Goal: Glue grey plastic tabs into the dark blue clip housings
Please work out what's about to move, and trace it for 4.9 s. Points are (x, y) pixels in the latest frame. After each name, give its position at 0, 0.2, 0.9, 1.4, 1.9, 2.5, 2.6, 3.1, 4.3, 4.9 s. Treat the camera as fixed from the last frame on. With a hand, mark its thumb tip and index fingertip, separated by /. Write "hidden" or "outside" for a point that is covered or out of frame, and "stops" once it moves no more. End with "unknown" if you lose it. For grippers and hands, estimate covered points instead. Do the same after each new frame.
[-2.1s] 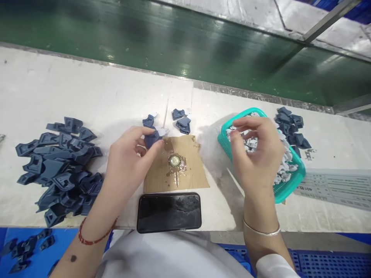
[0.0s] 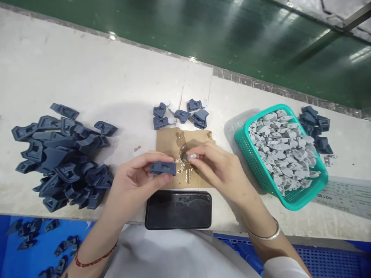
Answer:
dark blue clip housing: (163, 168) (163, 166) (167, 171) (171, 175) (169, 174) (183, 190) (183, 190) (187, 187) (193, 184) (148, 113)
grey plastic tab: (192, 156) (187, 158) (196, 157) (183, 168) (179, 169) (187, 172) (187, 173) (191, 173) (202, 173) (155, 103)
left hand: (171, 171)/(172, 163) (167, 169)/(176, 162) (168, 170)/(178, 164) (171, 173)/(181, 177) (170, 172)/(179, 179) (185, 177)/(195, 191) (187, 177)/(194, 193) (189, 179)/(196, 186) (194, 180)/(196, 181) (151, 128)/(148, 108)
right hand: (190, 160)/(186, 159) (187, 162)/(182, 160) (196, 159)/(192, 155) (186, 169)/(180, 168) (181, 170)/(173, 169) (169, 194)/(175, 166) (169, 194)/(176, 167) (181, 182)/(178, 164) (186, 179)/(185, 161) (257, 143)/(246, 142)

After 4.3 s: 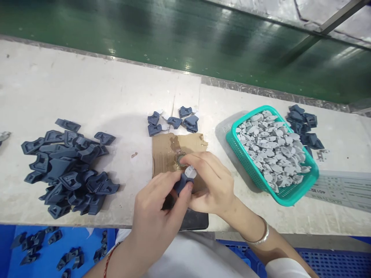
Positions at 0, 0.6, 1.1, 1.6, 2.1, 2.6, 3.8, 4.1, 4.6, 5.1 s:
dark blue clip housing: (183, 184) (142, 122) (143, 119) stops
dark blue clip housing: (105, 138) (105, 138) (103, 141) (136, 146) (164, 171) (170, 174) (167, 171) (169, 173) stops
grey plastic tab: (190, 173) (148, 113) (148, 110) stops
grey plastic tab: hidden hidden hidden (256, 143) (218, 155) (184, 159) (195, 157) (191, 166) (183, 170) (181, 172)
left hand: (185, 181)/(188, 182) (146, 136)/(143, 118) (111, 142)/(108, 129) (142, 150)/(132, 143) (175, 180)/(172, 168) (175, 178)/(176, 172) (170, 172)/(168, 163) (176, 175)/(170, 170) (175, 175)/(170, 172) (178, 175)/(174, 172)
right hand: (179, 180)/(175, 164) (245, 143)/(237, 143) (248, 148)/(241, 150) (258, 137)/(258, 140) (218, 146)/(220, 152) (182, 156)/(188, 164) (193, 145)/(200, 157) (191, 154)/(199, 166) (184, 164)/(190, 171) (179, 168)/(183, 177)

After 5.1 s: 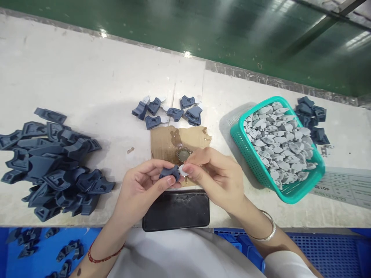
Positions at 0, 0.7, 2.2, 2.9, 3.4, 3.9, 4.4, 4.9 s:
dark blue clip housing: (170, 175) (178, 176) (129, 144) (139, 123) stops
dark blue clip housing: (50, 116) (50, 116) (50, 116) (50, 116) (93, 142) (158, 181) (166, 181) (167, 173)
grey plastic tab: (183, 171) (190, 172) hidden hidden hidden hidden hidden hidden
grey plastic tab: hidden hidden hidden (260, 127) (220, 148) (181, 155) (182, 156) (194, 153)
left hand: (180, 174)/(175, 170) (188, 175)/(184, 173) (149, 135)/(140, 149) (48, 114)/(50, 96) unknown
right hand: (182, 167)/(186, 177) (191, 166)/(193, 173) (256, 135)/(246, 133) (261, 127)/(258, 116) (222, 138)/(222, 148) (181, 156)/(185, 165) (181, 154)/(186, 164) (192, 143)/(198, 154)

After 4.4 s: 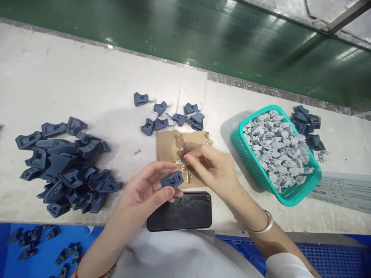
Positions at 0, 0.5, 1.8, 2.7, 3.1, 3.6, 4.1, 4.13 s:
dark blue clip housing: (172, 180) (172, 173) (172, 172) (175, 176) (181, 185) (191, 192) (193, 174) (191, 176)
grey plastic tab: (186, 158) (198, 155) (197, 165) (182, 172) (191, 178) (197, 174) (199, 163) (199, 163)
left hand: (176, 180)/(176, 169) (184, 179)/(170, 172) (174, 172)/(184, 171) (178, 173)/(180, 184) (183, 175)/(189, 191) (199, 173)/(203, 194) (197, 170)/(198, 174) (198, 172)/(196, 174)
right hand: (186, 156)/(190, 166) (197, 146)/(201, 156) (196, 158)/(197, 165) (180, 169)/(183, 179) (184, 185)/(180, 174) (178, 192)/(179, 165) (185, 179)/(187, 159) (185, 177)/(187, 157)

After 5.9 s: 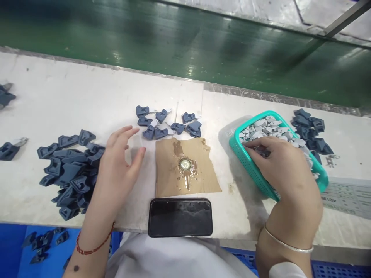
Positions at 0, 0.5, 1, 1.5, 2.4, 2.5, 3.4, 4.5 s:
dark blue clip housing: (86, 137) (86, 139) (87, 130) (131, 155) (163, 174) (165, 175) (168, 174) (177, 195)
grey plastic tab: hidden (250, 138) (212, 154) (197, 157) (189, 163) (191, 162) (180, 170) (181, 181)
left hand: (144, 146)/(141, 129) (98, 137)/(91, 136) (92, 129)/(91, 130) (132, 151)/(126, 150) (168, 177)/(169, 169) (169, 178)/(168, 171) (171, 175)/(176, 172) (185, 190)/(182, 188)
right hand: (246, 147)/(242, 150) (250, 137)/(244, 131) (211, 155)/(203, 152) (192, 160)/(194, 156) (189, 166)/(185, 163) (191, 165)/(187, 161) (179, 172)/(178, 172) (172, 197)/(165, 170)

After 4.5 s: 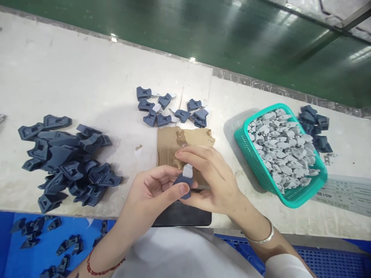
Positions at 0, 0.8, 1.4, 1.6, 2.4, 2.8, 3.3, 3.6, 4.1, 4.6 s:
dark blue clip housing: (183, 185) (184, 180) (174, 153) (145, 119) (145, 109) stops
dark blue clip housing: (88, 131) (88, 131) (88, 131) (88, 131) (93, 134) (96, 125) (155, 155) (164, 161) (161, 163) (166, 162)
grey plastic tab: (187, 171) (193, 167) (182, 143) (150, 106) (148, 98) stops
grey plastic tab: hidden hidden hidden hidden (259, 141) (256, 140) (209, 150) (188, 156) (185, 155) (201, 149)
left hand: (192, 181)/(187, 179) (190, 179)/(187, 177) (183, 156)/(175, 153) (154, 130)/(144, 114) (101, 132)/(92, 119) (103, 124)/(101, 119) (167, 159)/(157, 147) (168, 160)/(171, 156) (172, 162)/(163, 154) (170, 158)/(175, 149)
right hand: (176, 188)/(171, 159) (181, 176)/(179, 156) (207, 166)/(206, 137) (260, 138)/(254, 137) (257, 141)/(260, 140) (254, 141)/(250, 134) (205, 149)/(205, 149) (190, 157)/(185, 160) (190, 157)/(184, 160) (204, 143)/(200, 147)

